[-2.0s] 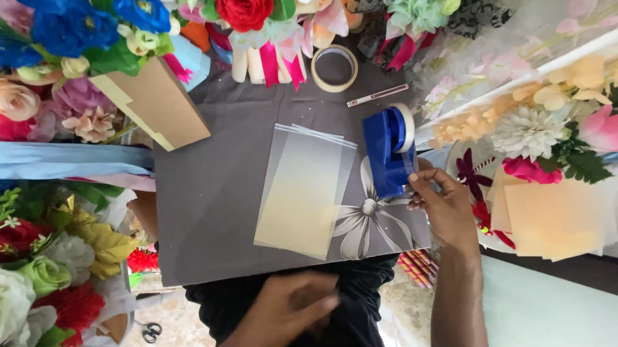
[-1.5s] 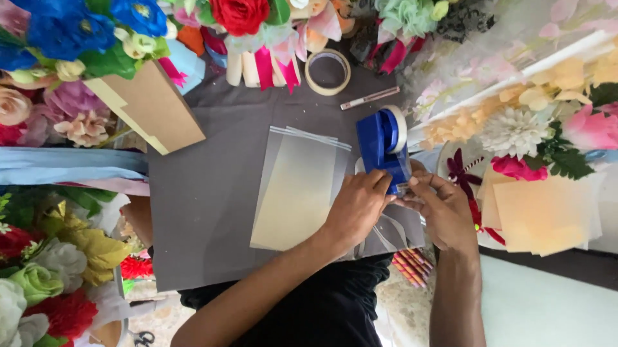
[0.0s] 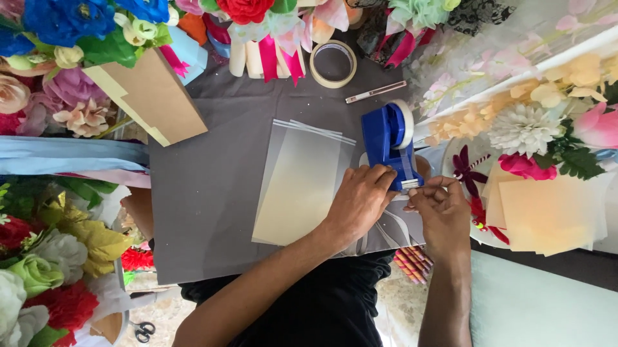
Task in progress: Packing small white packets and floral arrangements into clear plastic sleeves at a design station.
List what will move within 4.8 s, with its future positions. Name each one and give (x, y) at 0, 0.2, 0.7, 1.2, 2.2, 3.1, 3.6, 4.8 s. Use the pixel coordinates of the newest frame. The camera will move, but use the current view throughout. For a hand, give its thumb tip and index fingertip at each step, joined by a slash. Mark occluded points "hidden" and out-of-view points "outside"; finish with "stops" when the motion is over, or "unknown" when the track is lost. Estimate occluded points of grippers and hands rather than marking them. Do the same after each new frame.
small piece of clear tape: (410, 193) (410, 196) (347, 222) (261, 242) (255, 238) (261, 215) (256, 213) hidden
left hand: (394, 193)/(396, 174) (393, 193)/(395, 175) (323, 237)/(323, 225) (260, 248)/(265, 242) (252, 243)/(256, 237) (265, 242)/(259, 232) (265, 242)/(259, 232) (237, 234)/(200, 204)
right hand: (412, 194)/(427, 181) (409, 197)/(424, 179) (349, 225)/(360, 214) (263, 242)/(267, 232) (258, 236)/(257, 238) (261, 209)/(265, 215) (259, 210)/(264, 217) (265, 203)/(280, 217)

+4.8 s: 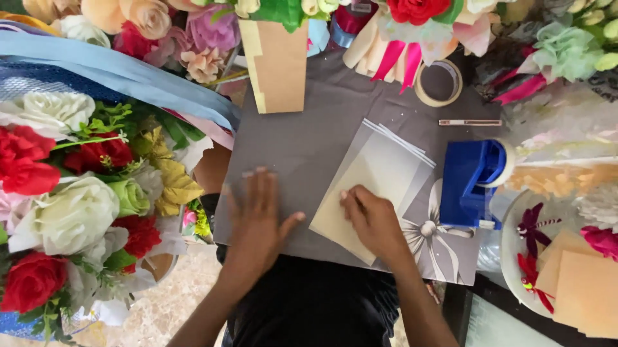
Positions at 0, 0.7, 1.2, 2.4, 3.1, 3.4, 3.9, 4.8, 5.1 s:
stack of translucent cream wrapping sheets: (373, 189) (358, 215) (351, 166) (370, 204) (342, 165) (360, 183) (350, 178) (340, 166) (340, 166)
left hand: (300, 216)/(276, 176) (314, 298)/(313, 302) (360, 199)/(356, 187) (347, 199)/(358, 164) (335, 185)/(339, 154) (353, 209)/(361, 190) (345, 199)/(334, 171) (287, 125)/(257, 108) (291, 62)/(246, 21)
right hand: (343, 196)/(351, 213) (337, 272)/(337, 264) (404, 221)/(402, 215) outside outside/(245, 344) (301, 295)/(292, 274) (375, 229)/(367, 229) (345, 222)/(355, 204) (346, 220)/(355, 203)

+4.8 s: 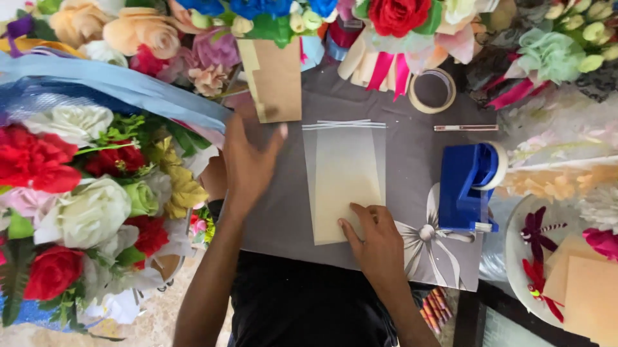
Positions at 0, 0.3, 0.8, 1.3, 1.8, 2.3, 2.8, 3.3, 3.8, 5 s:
blue flower arrangement in cardboard holder: (267, 40) (268, 40) (258, 68) (352, 219) (359, 234) (355, 224) stops
left hand: (284, 132)/(257, 117) (286, 75)/(246, 41) (275, 99)/(255, 85) (355, 255)/(354, 234) (312, 249)/(305, 235) (320, 246)/(314, 226) (320, 246)/(312, 226) (315, 244)/(316, 226) (317, 245)/(311, 229) (324, 232)/(322, 225)
right hand: (343, 224)/(352, 207) (344, 223)/(353, 206) (338, 227)/(342, 206) (375, 262)/(369, 234) (369, 275)/(368, 255) (368, 263)/(378, 235) (366, 267)/(382, 244) (352, 267)/(356, 241) stops

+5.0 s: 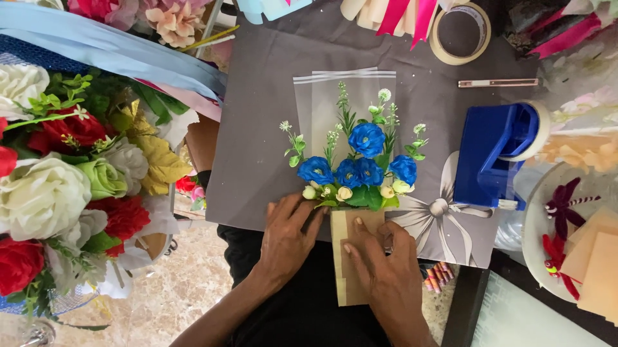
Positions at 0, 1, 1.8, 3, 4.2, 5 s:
right hand: (351, 247)/(358, 222) (351, 247)/(358, 222) (349, 250)/(357, 223) (328, 264)/(359, 223) (327, 263)/(359, 222) (341, 267)/(393, 223)

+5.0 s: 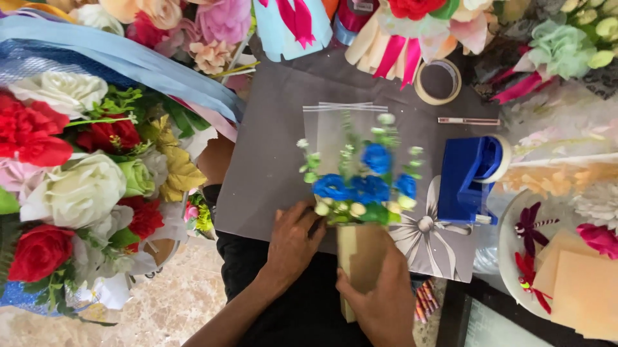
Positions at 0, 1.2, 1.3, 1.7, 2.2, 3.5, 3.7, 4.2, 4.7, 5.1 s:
blue flower arrangement in cardboard holder: (364, 217) (323, 11) (323, 12) (322, 9) (323, 52) stops
right hand: (340, 275)/(387, 233) (290, 50)/(356, 16) (290, 51)/(355, 18) (284, 54)/(357, 19) (330, 122)/(342, 107) (331, 234)/(330, 218) (332, 234)/(330, 217) (331, 235)/(331, 217) (501, 217)/(502, 212) (490, 209)/(486, 213)

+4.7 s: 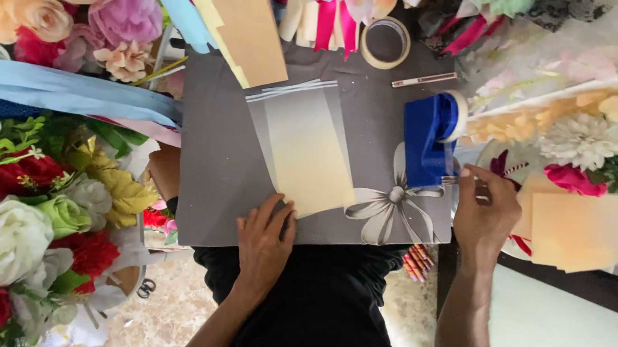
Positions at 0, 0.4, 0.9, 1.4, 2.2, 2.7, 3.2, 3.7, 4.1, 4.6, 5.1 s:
small piece of clear tape: hidden hidden hidden hidden (449, 190) (447, 190) (438, 195) (298, 210) (293, 209) stops
right hand: (467, 175)/(467, 170) (456, 169)/(453, 173) (462, 180)/(456, 186) (458, 185)/(456, 190) (455, 188)/(455, 195) (451, 190)/(452, 197) (439, 198)/(442, 201) (301, 206)/(298, 208) (296, 205)/(293, 209) stops

